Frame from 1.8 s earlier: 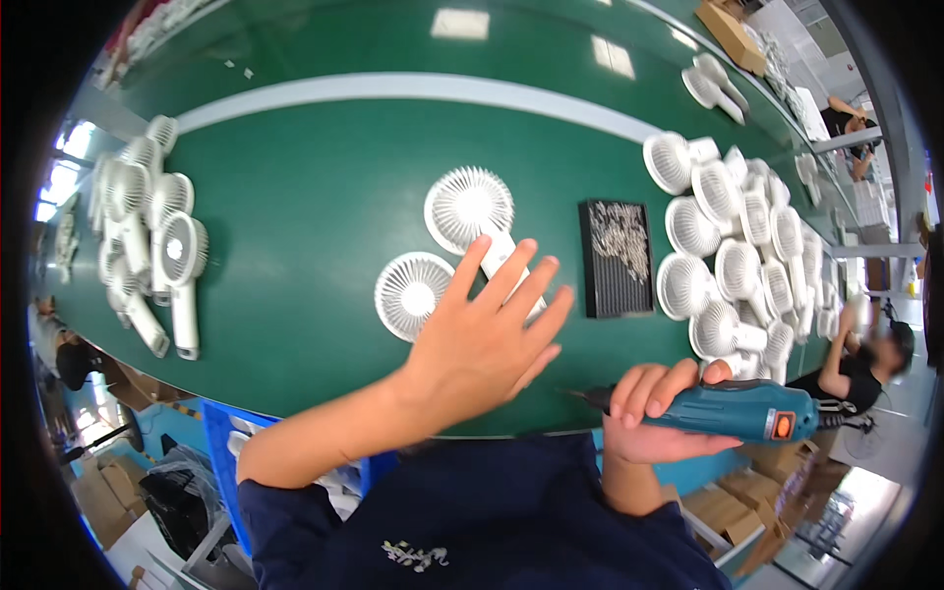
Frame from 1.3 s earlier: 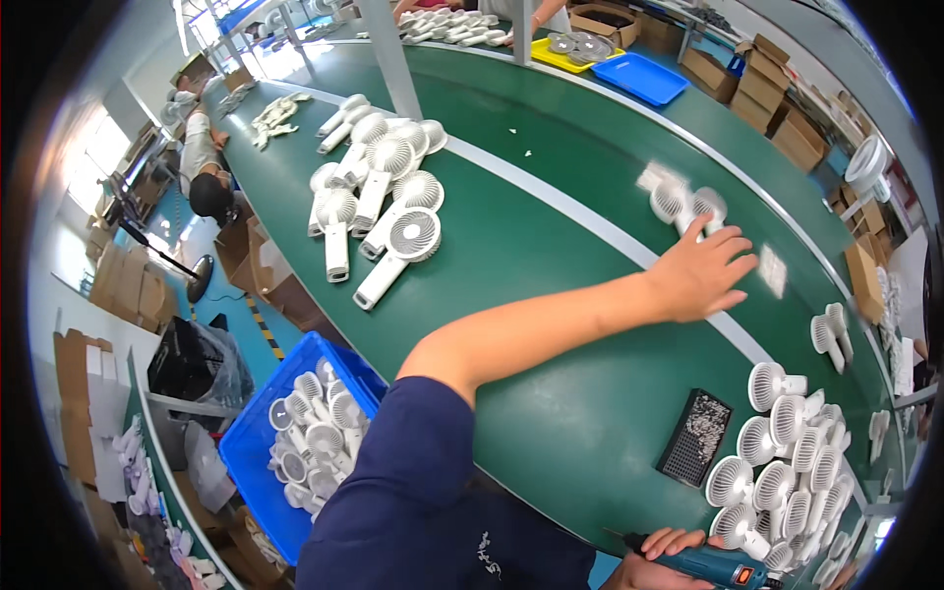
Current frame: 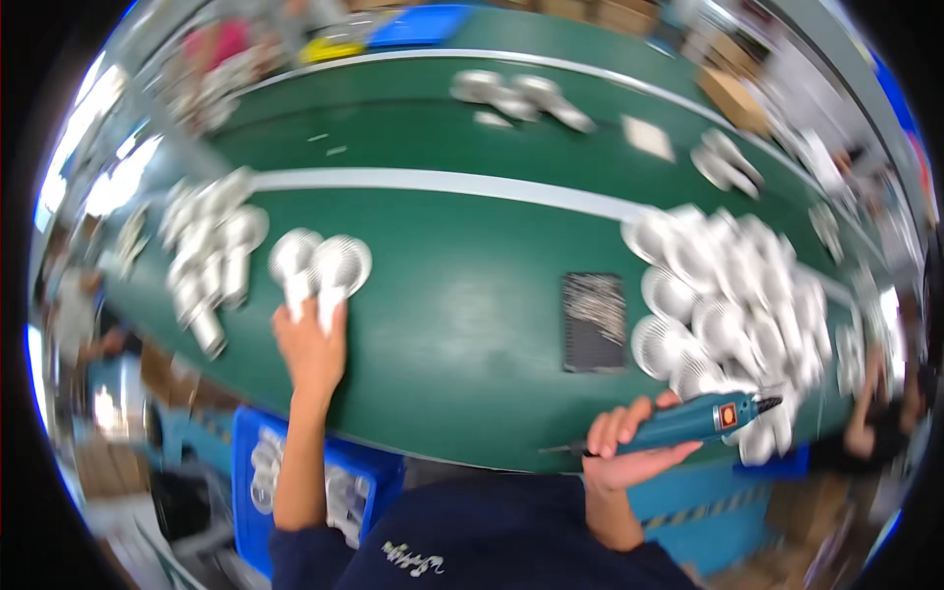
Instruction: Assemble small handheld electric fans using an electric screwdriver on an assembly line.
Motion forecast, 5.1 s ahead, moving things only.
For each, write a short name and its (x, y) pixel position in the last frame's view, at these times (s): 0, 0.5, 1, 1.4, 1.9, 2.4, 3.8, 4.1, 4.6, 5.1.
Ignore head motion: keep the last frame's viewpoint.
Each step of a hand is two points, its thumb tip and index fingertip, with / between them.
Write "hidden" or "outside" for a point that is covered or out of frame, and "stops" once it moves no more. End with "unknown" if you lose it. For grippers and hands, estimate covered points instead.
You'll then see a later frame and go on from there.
teal electric screwdriver: (686, 422) (649, 381) (657, 421) (661, 409) (740, 427) (705, 365) (663, 392) (680, 405) (654, 405) (691, 398)
white handheld fan: (297, 268) (447, 298) (447, 298) (447, 298) (444, 286) (432, 329) (455, 347) stops
white handheld fan: (339, 274) (518, 314) (518, 314) (518, 314) (522, 306) (506, 312) stops
left hand: (339, 309)/(313, 298) (508, 371)/(466, 320) (584, 430)/(607, 361) (575, 401)/(597, 336) (481, 398)/(524, 343) (494, 431)/(543, 370) (536, 415)/(566, 389) (527, 397)/(575, 342) stops
right hand: (704, 441)/(663, 398) (665, 393)/(635, 361) (674, 426)/(634, 411) (677, 418)/(635, 404) (748, 471)/(755, 382) (736, 402)/(698, 319) (672, 420)/(647, 361) (702, 465)/(668, 350) (665, 443)/(630, 357) (710, 456)/(679, 343)

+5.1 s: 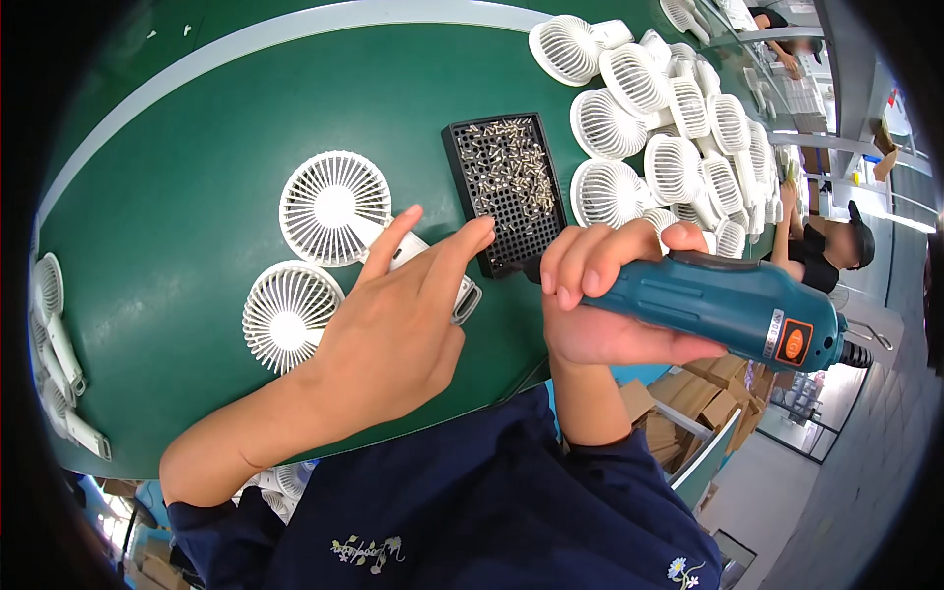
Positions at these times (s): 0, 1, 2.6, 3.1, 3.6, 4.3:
teal electric screwdriver: (701, 302) (674, 412) (714, 340) (704, 342) (671, 434) (696, 403)
left hand: (438, 317)/(480, 223) (406, 305)/(475, 220) (465, 324)/(480, 300) (452, 325)/(462, 316) (472, 282)/(474, 230) (472, 279)/(484, 225)
right hand: (724, 370)/(679, 221) (683, 428)/(654, 346) (762, 393)/(750, 263) (749, 396)/(716, 267) (710, 481)/(666, 365) (736, 460)/(729, 343)

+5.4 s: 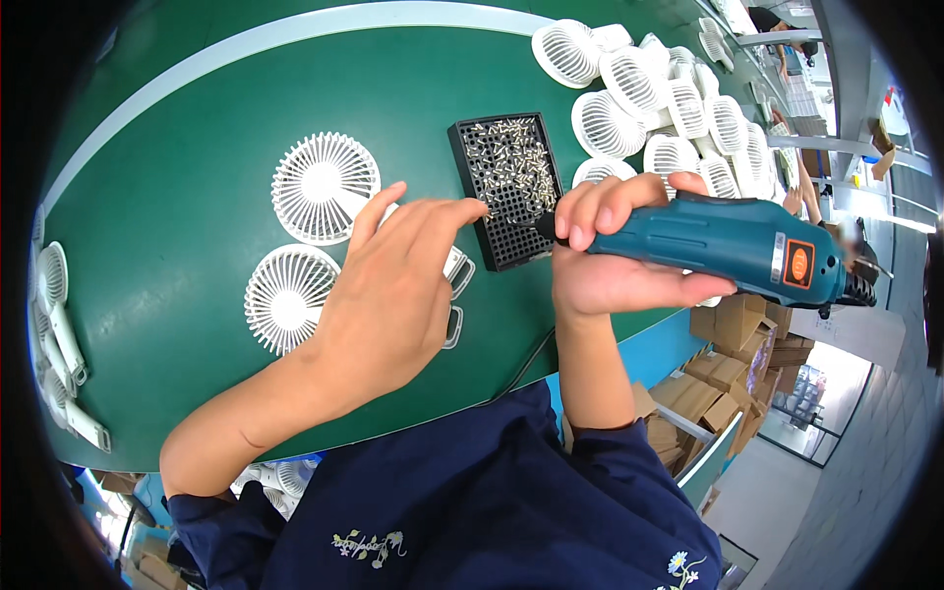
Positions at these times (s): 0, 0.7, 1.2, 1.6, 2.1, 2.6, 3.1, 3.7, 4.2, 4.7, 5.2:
teal electric screwdriver: (701, 243) (719, 293) (714, 281) (704, 275) (635, 471) (663, 446) (653, 313) (574, 293) (571, 232) (544, 227) (509, 249)
white handheld fan: (299, 304) (297, 303) (297, 303) (296, 301) (307, 296) (313, 286) (315, 237) outside stops
white handheld fan: (342, 202) (341, 200) (339, 201) (340, 198) (353, 188) (361, 178) (384, 174) outside stops
left hand: (442, 266)/(479, 218) (473, 297)/(470, 289) (471, 306)/(479, 289) (472, 312)/(485, 285) (456, 263)/(482, 227) (483, 261)/(492, 226) (439, 305)/(428, 247) (326, 54)/(309, 11) unknown
right hand: (735, 309)/(686, 162) (776, 346)/(751, 206) (769, 322)/(730, 214) (757, 319)/(726, 205) (639, 494)/(602, 411) (694, 479)/(658, 395) (681, 332)/(630, 271) (610, 300)/(523, 269) (577, 281)/(493, 274) (570, 245)/(479, 255) (537, 247)/(463, 255)

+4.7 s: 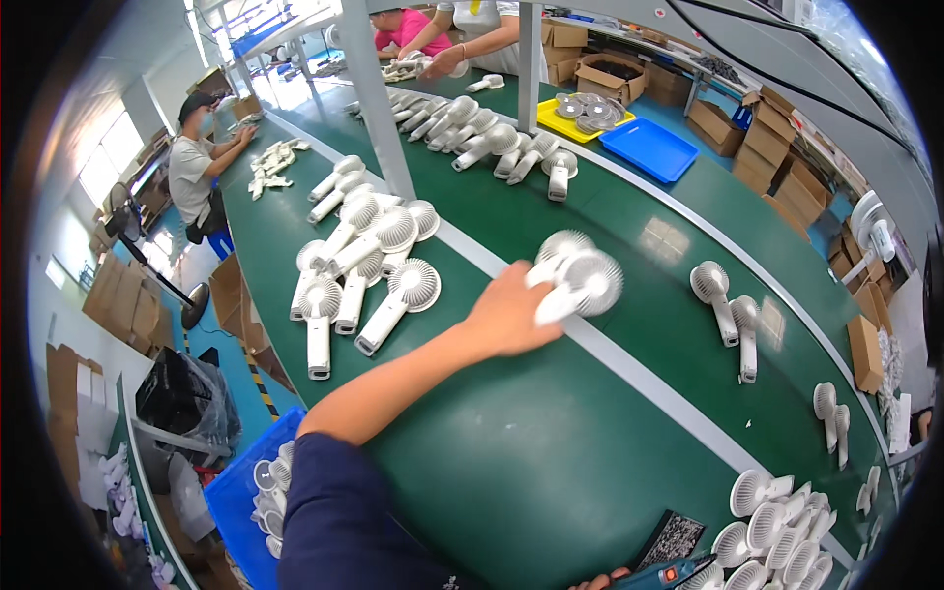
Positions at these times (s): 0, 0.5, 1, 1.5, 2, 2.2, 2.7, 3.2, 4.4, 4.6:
teal electric screwdriver: (656, 577) (631, 575) outside outside outside outside outside outside outside outside
white handheld fan: (556, 257) (446, 309) (543, 470) (588, 522) (612, 546) (601, 544) (583, 541) (614, 553) stops
white handheld fan: (583, 288) (479, 349) (579, 512) (641, 535) (661, 540) (649, 534) (631, 532) (651, 546) stops
left hand: (555, 329)/(551, 290) (465, 365)/(446, 334) (489, 549)/(504, 488) (557, 576)/(592, 546) (590, 581)/(630, 561) outside/(622, 572) outside (589, 574)/(647, 553) (592, 572)/(630, 565) (597, 574)/(624, 567)
right hand: outside/(617, 568) (643, 584)/(610, 562) outside outside outside outside outside outside outside/(747, 586) outside/(745, 586)

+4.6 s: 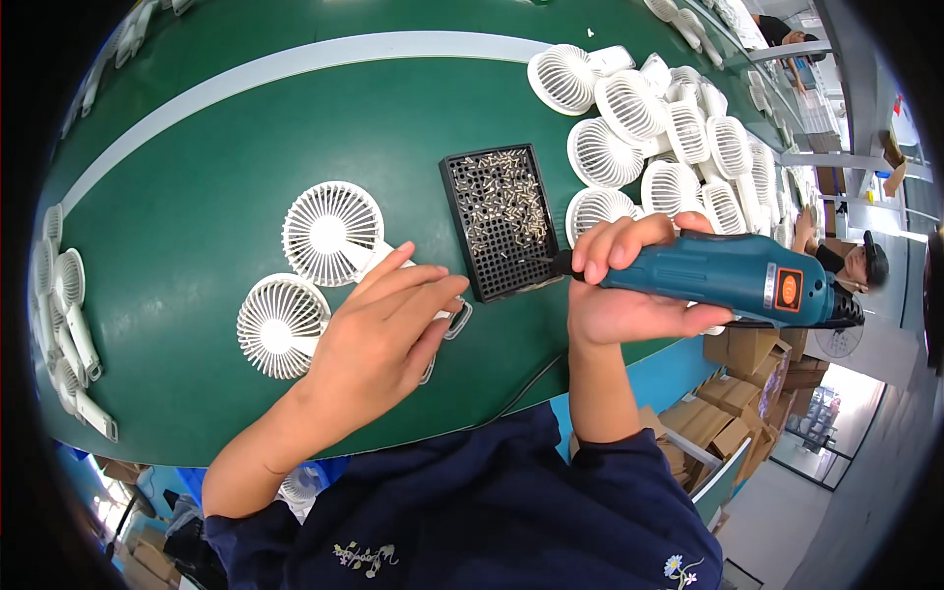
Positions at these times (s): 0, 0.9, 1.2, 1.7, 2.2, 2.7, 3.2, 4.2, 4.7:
teal electric screwdriver: (705, 273) (676, 282) (664, 414) (626, 415) (717, 323) (705, 273) (687, 308) (652, 425) (582, 461)
white handheld fan: (348, 248) (344, 247) (346, 252) (340, 252) (336, 253) (336, 242) (336, 244) (334, 247) (326, 247)
left hand: (440, 321)/(460, 285) (456, 345)/(457, 326) (416, 344)/(458, 276) (424, 323)/(449, 263) (421, 315)/(440, 255) (439, 301)/(448, 261) (448, 339)/(454, 327) (408, 320)/(445, 266) (418, 298)/(451, 266)
right hand: (733, 338)/(689, 205) (738, 320)/(689, 219) (690, 480)/(643, 342) (641, 467)/(563, 325) (751, 392)/(738, 249) (743, 334)/(698, 202) (754, 351)/(696, 223) (690, 479)/(616, 370) (549, 465)/(511, 390)

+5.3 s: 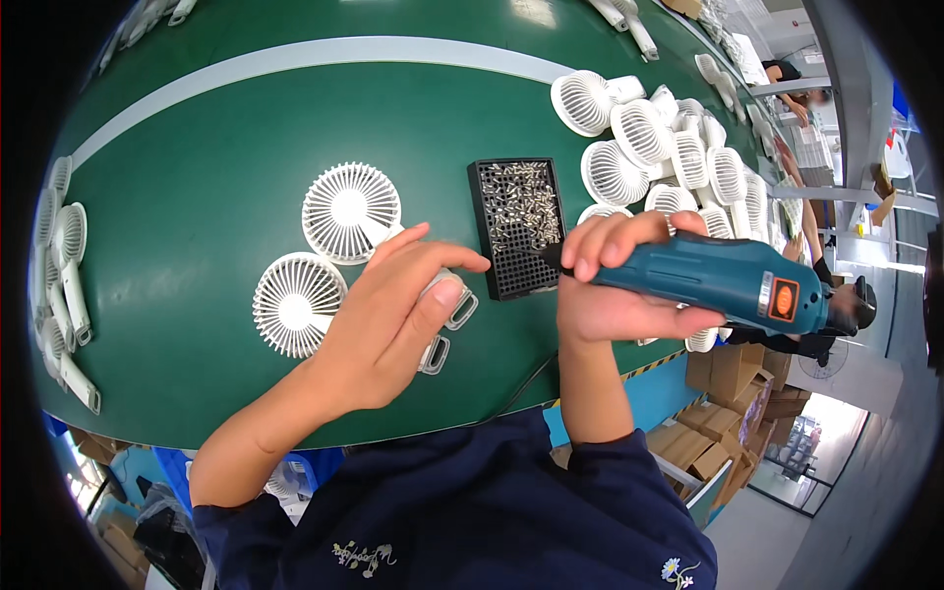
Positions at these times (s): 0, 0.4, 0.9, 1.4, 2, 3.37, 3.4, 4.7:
teal electric screwdriver: (693, 276) (705, 271) (715, 316) (695, 309) (687, 342) (651, 437) (645, 449) (648, 315)
white handheld fan: (308, 311) (311, 308) (309, 311) (307, 313) (308, 312) (304, 312) (304, 311) outside
white handheld fan: (366, 227) (370, 223) (368, 225) (363, 226) (365, 226) (359, 228) (360, 227) outside
left hand: (457, 284)/(475, 267) (459, 287)/(473, 270) (478, 326)/(490, 281) (470, 319)/(468, 306) (462, 337)/(474, 318) (465, 293)/(482, 258) (465, 294)/(483, 258) outside
right hand: (726, 347)/(688, 205) (735, 327)/(697, 208) (759, 360)/(731, 250) (746, 357)/(705, 233) (724, 394)/(650, 277) (677, 472)/(627, 381) (665, 487)/(613, 395) (646, 357)/(595, 285)

